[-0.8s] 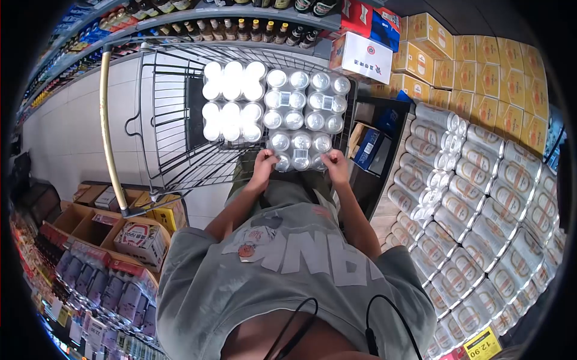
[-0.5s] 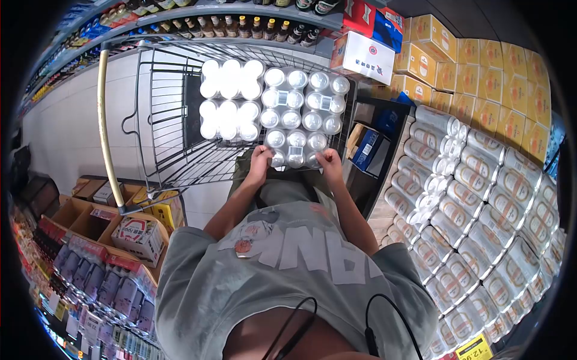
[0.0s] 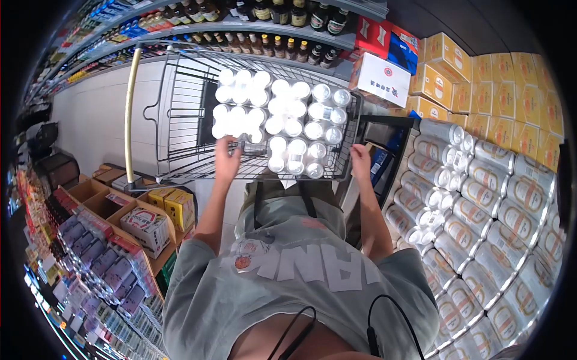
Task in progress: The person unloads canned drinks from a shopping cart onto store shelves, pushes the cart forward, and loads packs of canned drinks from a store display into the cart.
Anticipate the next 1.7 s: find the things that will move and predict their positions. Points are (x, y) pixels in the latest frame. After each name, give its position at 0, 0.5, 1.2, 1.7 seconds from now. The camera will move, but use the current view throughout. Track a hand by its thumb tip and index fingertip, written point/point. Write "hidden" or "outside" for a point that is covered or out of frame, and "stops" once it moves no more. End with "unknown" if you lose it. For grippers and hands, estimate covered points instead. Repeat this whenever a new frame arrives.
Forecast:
wire shopping cart with cream handle: (250, 117) (244, 115) (225, 103) (202, 96)
left hand: (236, 150)/(233, 139) (168, 137)/(163, 139) (158, 130)/(157, 132) (142, 124)/(141, 127)
right hand: (350, 148)/(353, 145) (346, 139)/(347, 137) (338, 129)/(335, 133) (317, 114)/(319, 117)

